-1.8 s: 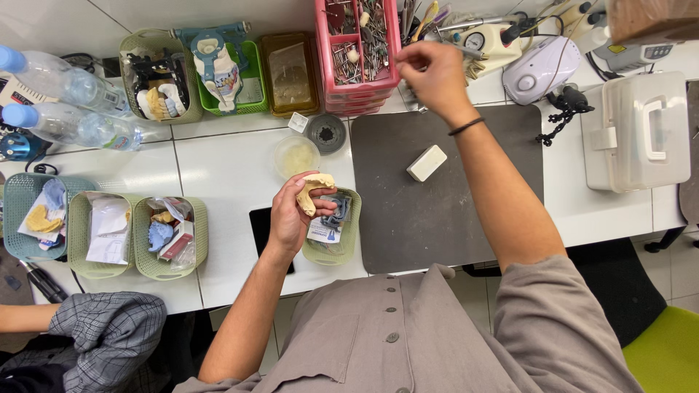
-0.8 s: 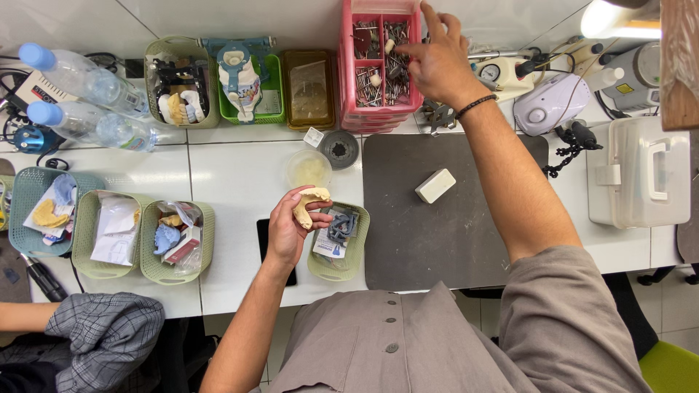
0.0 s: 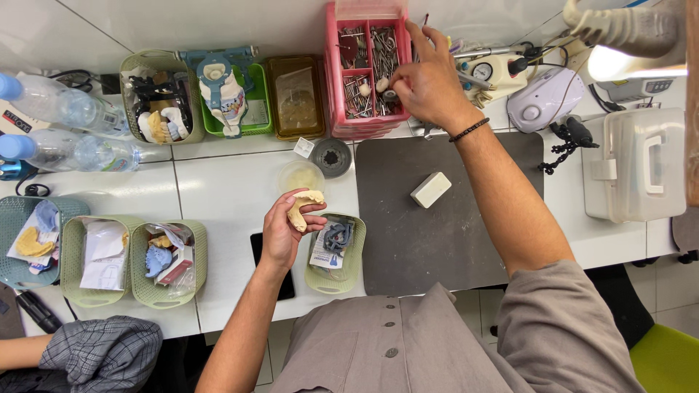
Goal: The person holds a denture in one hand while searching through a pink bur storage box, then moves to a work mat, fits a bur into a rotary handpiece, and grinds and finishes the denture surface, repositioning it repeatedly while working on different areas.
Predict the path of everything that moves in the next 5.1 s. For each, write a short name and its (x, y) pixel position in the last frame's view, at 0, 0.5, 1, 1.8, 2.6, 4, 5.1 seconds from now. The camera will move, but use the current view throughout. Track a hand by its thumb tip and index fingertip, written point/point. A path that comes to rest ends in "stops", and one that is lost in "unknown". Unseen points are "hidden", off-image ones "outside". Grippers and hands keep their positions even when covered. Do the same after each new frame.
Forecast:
right hand: (402, 82)/(394, 77) (380, 85)/(382, 63) (367, 109)/(385, 69) (377, 95)/(381, 78) (381, 98)/(390, 61) (387, 88)/(378, 67) (383, 66)/(383, 40)

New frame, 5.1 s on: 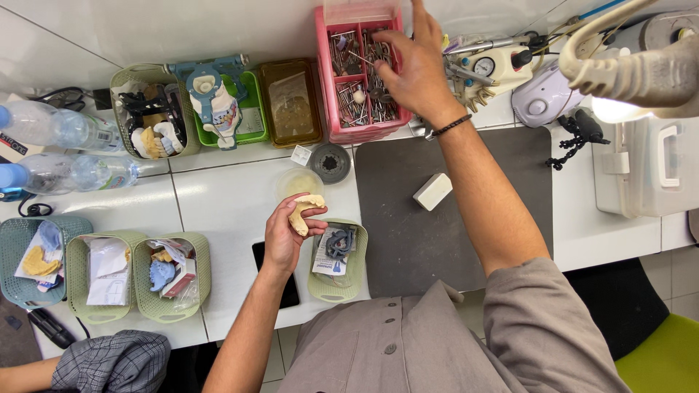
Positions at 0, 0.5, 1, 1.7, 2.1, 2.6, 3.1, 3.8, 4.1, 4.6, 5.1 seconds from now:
polishing bur with cream cylindrical head: hidden (392, 81) (379, 65) stops
right hand: (379, 68)/(377, 41) (385, 102)/(384, 79) (399, 51)/(404, 43) (402, 119)/(395, 112) (397, 116)/(387, 94) (365, 143)/(387, 105) (353, 171)/(382, 127) (355, 141)/(394, 104) (354, 150)/(381, 106) (357, 141)/(376, 117) (376, 137)/(388, 105)

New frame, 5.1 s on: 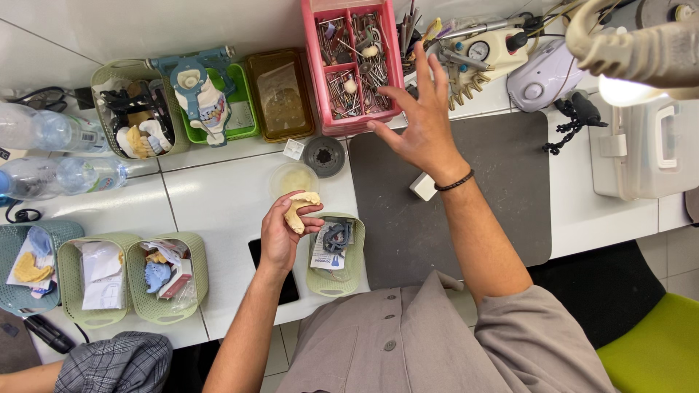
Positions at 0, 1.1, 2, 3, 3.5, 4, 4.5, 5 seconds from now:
right hand: (370, 127)/(381, 94) (361, 136)/(372, 104) (343, 125)/(360, 91) (346, 137)/(360, 112) (350, 132)/(363, 111) (350, 138)/(355, 109) (333, 152)/(351, 100) (324, 132)/(348, 93)

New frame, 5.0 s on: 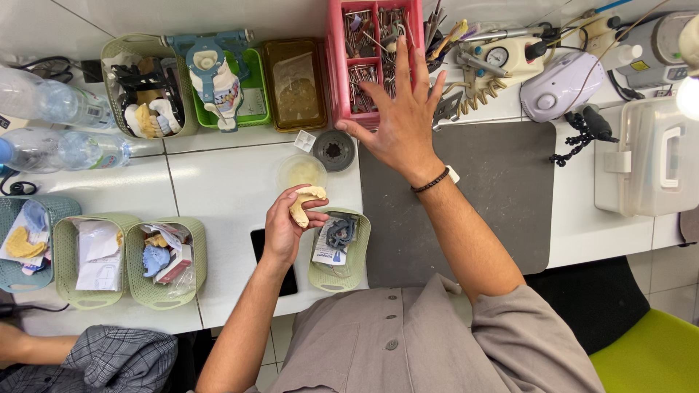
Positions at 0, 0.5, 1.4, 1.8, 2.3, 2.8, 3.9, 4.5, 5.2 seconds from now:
yellow horseshoe-shaped dental model: (303, 199) (301, 200) (301, 201) (302, 200) (301, 200) (297, 228) (304, 267) (300, 270) (300, 275)
left hand: (291, 193)/(309, 185) (291, 193)/(309, 185) (291, 195)/(309, 187) (291, 194)/(309, 186) (291, 194)/(308, 185) (285, 225)/(302, 212) (293, 269)/(307, 251) (290, 273)/(302, 253) (289, 277)/(303, 258)
right hand: (339, 126)/(367, 89) (351, 132)/(373, 110) (362, 130)/(378, 97) (364, 134)/(377, 94) (388, 98)/(404, 67) (404, 95)/(402, 82) (410, 71)/(403, 65) (405, 80)/(399, 70) (402, 98)/(392, 67)

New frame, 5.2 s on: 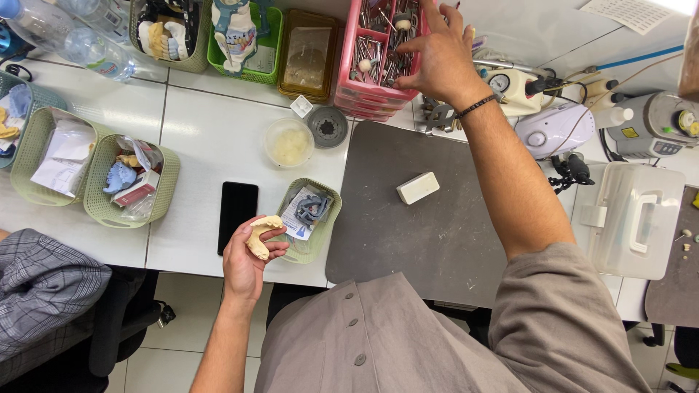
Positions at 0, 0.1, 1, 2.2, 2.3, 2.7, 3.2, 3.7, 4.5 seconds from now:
yellow horseshoe-shaped dental model: (258, 230) (258, 230) (254, 233) (363, 244) (394, 262) (527, 358) (610, 375) (684, 329) (680, 255)
thin metal bur with dark head: hidden hidden hidden (432, 343) (464, 366) outside outside outside hidden
left hand: (246, 228)/(266, 216) (245, 228)/(266, 217) (242, 230)/(262, 218) (361, 259)/(386, 257) (401, 277)/(423, 279) (563, 390)/(567, 388) outside outside outside
right hand: (403, 90)/(400, 58) (401, 92)/(399, 61) (399, 77)/(404, 67) (446, 325)/(466, 311) (477, 348)/(487, 340) outside outside outside outside

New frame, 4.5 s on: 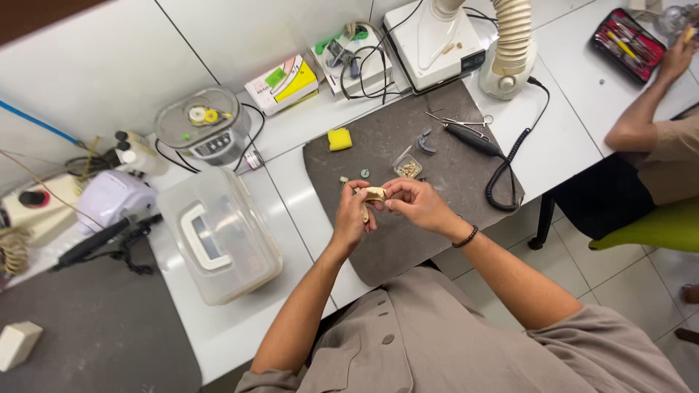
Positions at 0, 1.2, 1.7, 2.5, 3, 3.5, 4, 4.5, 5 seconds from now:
yellow horseshoe-shaped dental model: (370, 196) (392, 215) stops
black rotary handpiece with coiled cord: (472, 139) (472, 139) (472, 139) (472, 139) (472, 139) (472, 139) (472, 139) (468, 137) (456, 230)
black office chair with lime-green backrest: hidden (364, 306) (383, 297) hidden hidden hidden hidden hidden hidden
left hand: (361, 188)/(367, 183) (417, 237)/(412, 228) (374, 328)/(358, 293) (359, 258)/(333, 250) (378, 251)/(356, 242) (378, 263)/(365, 257) (392, 258)/(386, 253) (475, 269)/(470, 261) (469, 216)/(470, 230)
right hand: (389, 199)/(386, 194) (400, 318)/(390, 297) (429, 293)/(423, 273) (417, 209)/(419, 201) (434, 212)/(433, 199) (462, 256)/(458, 250) (492, 253)/(477, 248) (465, 148)/(478, 134) (457, 243)/(455, 230)

